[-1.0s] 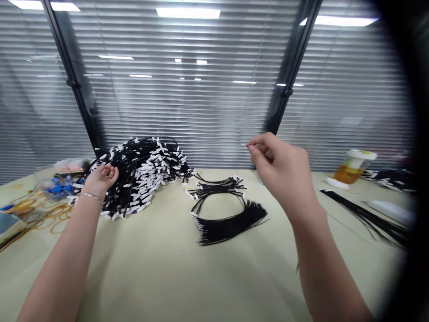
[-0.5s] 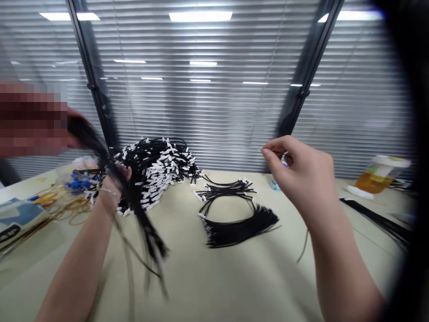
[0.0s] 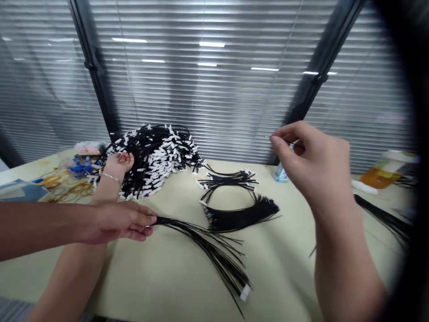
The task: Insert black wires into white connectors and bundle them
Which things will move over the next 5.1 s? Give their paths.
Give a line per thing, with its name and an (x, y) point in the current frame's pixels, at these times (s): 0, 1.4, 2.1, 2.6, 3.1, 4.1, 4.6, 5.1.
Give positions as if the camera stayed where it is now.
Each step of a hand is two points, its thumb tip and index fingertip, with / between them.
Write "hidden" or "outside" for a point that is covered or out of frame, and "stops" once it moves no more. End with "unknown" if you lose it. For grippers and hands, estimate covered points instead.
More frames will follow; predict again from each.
single black wire: (313, 250) (308, 249) (310, 249) (310, 227) (281, 262) (276, 260) stops
right hand: (277, 141)/(275, 140) (277, 140)/(270, 142) (278, 140)/(271, 142) (252, 159)/(249, 156) (259, 306)/(235, 297) (249, 319)/(233, 309) (248, 318)/(230, 305) (245, 315)/(234, 309)

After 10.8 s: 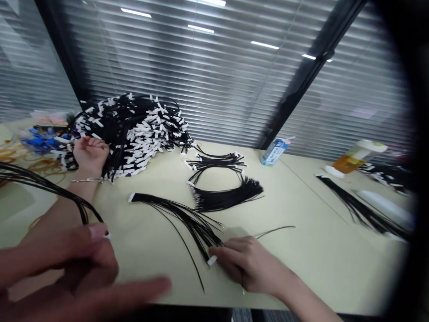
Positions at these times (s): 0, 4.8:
single black wire: (265, 233) (277, 250)
right hand: (231, 263)/(211, 254) (226, 235)/(221, 220)

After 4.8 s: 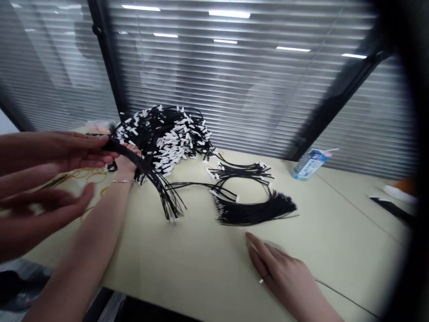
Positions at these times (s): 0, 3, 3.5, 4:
single black wire: (323, 284) (319, 285) (321, 286) (328, 295)

